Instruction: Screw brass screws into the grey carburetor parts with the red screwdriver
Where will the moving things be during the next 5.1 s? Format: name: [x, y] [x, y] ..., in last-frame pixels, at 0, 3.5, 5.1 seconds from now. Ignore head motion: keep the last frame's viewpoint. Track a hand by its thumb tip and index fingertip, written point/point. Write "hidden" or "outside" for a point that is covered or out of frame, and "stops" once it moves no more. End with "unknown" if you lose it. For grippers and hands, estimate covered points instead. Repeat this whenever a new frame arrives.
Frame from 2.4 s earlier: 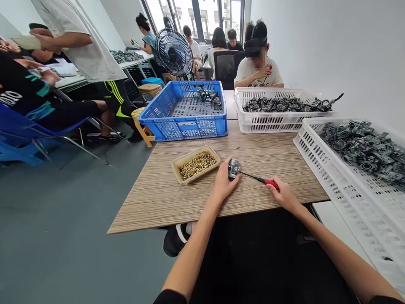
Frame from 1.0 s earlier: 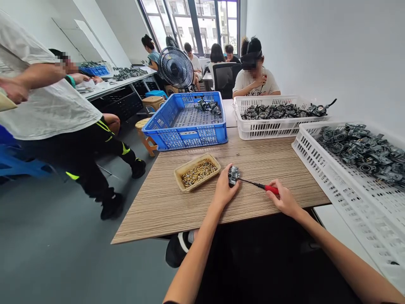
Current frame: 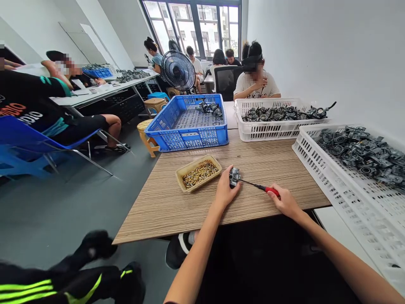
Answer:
red-handled screwdriver: [261, 187] [264, 172] [264, 172]
left hand: [239, 181]/[234, 165] [240, 186]/[238, 182] [237, 187]/[240, 184]
right hand: [268, 191]/[271, 195] outside [353, 146]/[355, 146]

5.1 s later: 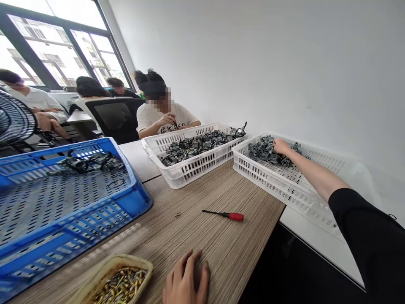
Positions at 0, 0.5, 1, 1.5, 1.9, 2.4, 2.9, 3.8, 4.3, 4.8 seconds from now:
grey carburetor part: hidden [255, 169] [208, 244] [187, 259] [185, 261] [200, 254] [204, 252] stops
left hand: [198, 263]/[200, 253] [203, 258]/[204, 249] [191, 255]/[194, 240] [184, 256]/[188, 243] [196, 253]/[186, 246] [207, 254]/[194, 244] [207, 258]/[193, 246] [110, 301]/[130, 280] [112, 300]/[128, 284] unknown
right hand: [272, 147]/[272, 147] [256, 163]/[257, 167] [213, 229]/[212, 235] [193, 250]/[196, 246] [201, 246]/[200, 246] [242, 211]/[234, 206] [245, 213]/[238, 203] [241, 216]/[236, 207] stops

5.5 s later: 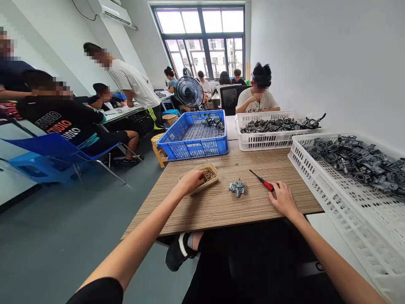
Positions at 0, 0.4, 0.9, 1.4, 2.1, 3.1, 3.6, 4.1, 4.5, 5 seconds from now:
red-handled screwdriver: [262, 181] [262, 181] [262, 181] [262, 181] [262, 181] [274, 172] [268, 182] stops
grey carburetor part: [237, 187] [237, 187] [239, 188] [240, 188] [240, 187] [248, 185] [247, 186] [247, 185] [247, 186] [244, 185]
small brass screw: hidden [201, 174] [236, 185] hidden hidden hidden hidden hidden hidden hidden
left hand: [203, 179]/[204, 181] [201, 173]/[201, 174] [233, 194]/[234, 194] [235, 191]/[235, 194] [236, 191]/[238, 193] [248, 187]/[248, 186] [247, 187]/[248, 187] [247, 187]/[248, 187] [247, 187]/[249, 187] [247, 188]/[242, 176]
right hand: [270, 191]/[269, 184] [270, 192]/[268, 185] [270, 191]/[269, 184] [270, 191]/[268, 183] [270, 192]/[268, 184] [282, 173]/[281, 173] [273, 181]/[275, 184] [273, 181]/[275, 185] stops

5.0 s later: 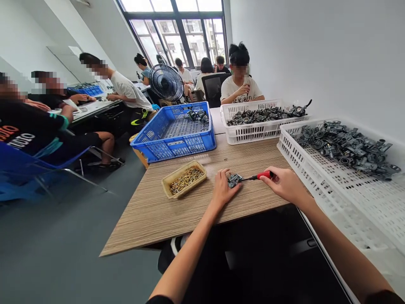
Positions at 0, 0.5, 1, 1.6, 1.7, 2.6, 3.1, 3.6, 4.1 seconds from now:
red-handled screwdriver: [256, 177] [251, 176] [252, 178] [250, 181] stops
grey carburetor part: [234, 179] [231, 176] [227, 174] stops
left hand: [238, 182]/[232, 171] [236, 178]/[231, 174] [229, 176]/[224, 168] [227, 176]/[223, 168] stops
right hand: [260, 175]/[265, 180] [258, 179]/[258, 177] [256, 181]/[260, 181] [256, 187]/[260, 188] [256, 186]/[260, 189] [255, 190]/[256, 185] [254, 188]/[257, 191] [258, 185]/[259, 186] [257, 187]/[257, 186]

